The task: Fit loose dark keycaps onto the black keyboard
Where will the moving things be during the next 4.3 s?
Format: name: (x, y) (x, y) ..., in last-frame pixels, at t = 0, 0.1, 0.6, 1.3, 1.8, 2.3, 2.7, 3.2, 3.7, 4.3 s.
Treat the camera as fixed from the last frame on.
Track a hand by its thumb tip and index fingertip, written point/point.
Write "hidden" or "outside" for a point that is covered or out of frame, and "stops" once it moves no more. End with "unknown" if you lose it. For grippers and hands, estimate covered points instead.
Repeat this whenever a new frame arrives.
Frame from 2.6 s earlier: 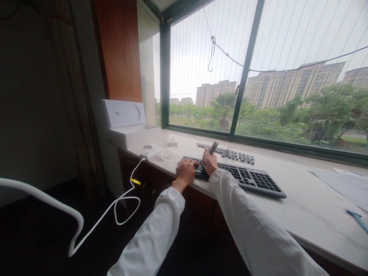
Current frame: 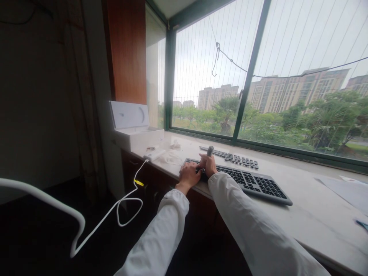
right hand: (200, 154)/(207, 161) (200, 154)/(207, 160) (199, 154)/(207, 160) (198, 153)/(204, 161) (198, 153)/(203, 162) (199, 153)/(204, 161) (199, 153)/(205, 161) (199, 153)/(205, 160) (196, 155)/(203, 163) (206, 148)/(210, 158)

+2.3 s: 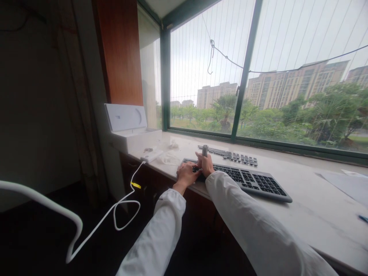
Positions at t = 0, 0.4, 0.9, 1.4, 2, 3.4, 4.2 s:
dark handheld prying tool: (205, 152) (205, 151) (205, 151) (201, 153) (212, 149) (273, 167) (268, 166)
small dark keycap: hidden hidden hidden hidden (193, 169) (192, 165) (205, 149)
left hand: (201, 171)/(199, 168) (201, 170)/(199, 168) (200, 170)/(198, 168) (200, 171)/(198, 169) (199, 169)/(198, 168) (196, 166)/(196, 163) (207, 153)/(204, 152)
right hand: (195, 152)/(201, 161) (196, 152)/(202, 160) (195, 152)/(201, 159) (192, 155)/(199, 163) (202, 147)/(206, 157) (271, 169)/(273, 172) (268, 167)/(268, 172)

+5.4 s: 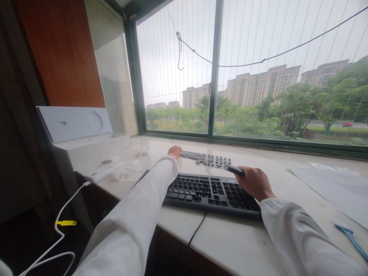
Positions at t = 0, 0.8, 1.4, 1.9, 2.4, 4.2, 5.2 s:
dark handheld prying tool: (236, 170) (236, 169) (238, 168) (200, 152) hidden (162, 157) (149, 165)
left hand: (179, 155)/(181, 152) (178, 152)/(180, 150) (147, 181)/(155, 177) (147, 184)/(156, 182) (147, 184)/(156, 181) (150, 184)/(154, 182) (152, 184)/(154, 181)
right hand: (238, 173)/(236, 176) (236, 171)/(237, 174) (236, 170)/(238, 174) (188, 146)/(193, 160) unknown

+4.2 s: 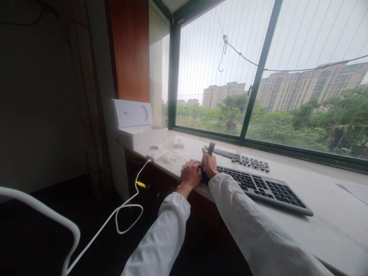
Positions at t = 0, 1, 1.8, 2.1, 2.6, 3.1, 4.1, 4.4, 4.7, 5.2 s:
dark handheld prying tool: (211, 150) (204, 154) (229, 153) (289, 174) (294, 172) (293, 172) (278, 171) stops
left hand: (200, 169)/(201, 169) (201, 169)/(201, 168) (202, 167)/(202, 166) (205, 169)/(205, 170) (205, 169)/(206, 167) (207, 173)/(207, 170) (211, 151)/(209, 150) (211, 151)/(208, 150) (214, 150)/(211, 149) (214, 150)/(212, 150)
right hand: (202, 149)/(204, 159) (195, 154)/(202, 161) (228, 152)/(230, 158) (288, 173)/(290, 177) (289, 172)/(292, 179) (288, 172)/(290, 178) (281, 173)/(280, 178) stops

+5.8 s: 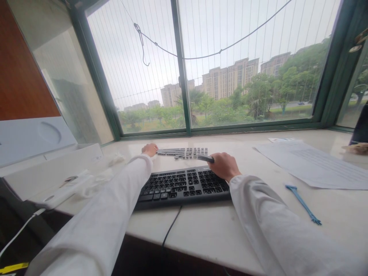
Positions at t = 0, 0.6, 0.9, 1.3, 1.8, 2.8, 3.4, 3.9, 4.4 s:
left hand: (159, 151)/(158, 151) (163, 153)/(163, 152) (165, 154)/(164, 153) (168, 155)/(166, 153) (168, 155)/(166, 154) (174, 155)/(173, 153) stops

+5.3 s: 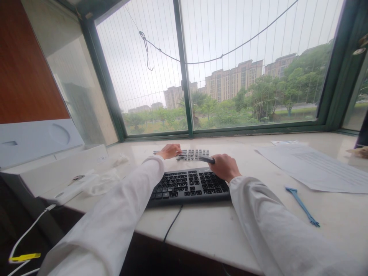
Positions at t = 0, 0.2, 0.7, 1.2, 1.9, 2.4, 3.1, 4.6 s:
dark handheld prying tool: (207, 159) (207, 159) (207, 160) (207, 160) (207, 160) (207, 160) (210, 158) (141, 160)
left hand: (180, 152)/(182, 155) (184, 154)/(183, 156) (183, 154)/(181, 156) (183, 156)/(182, 157) (180, 155)/(179, 156) (180, 160)/(178, 160) (169, 145)/(168, 147) (124, 189)/(129, 187)
right hand: (212, 161)/(213, 166) (212, 160)/(212, 166) (212, 160)/(212, 166) (212, 161)/(212, 165) (213, 160)/(213, 166) (212, 160)/(213, 166) (211, 160)/(213, 164) (131, 162)/(135, 169)

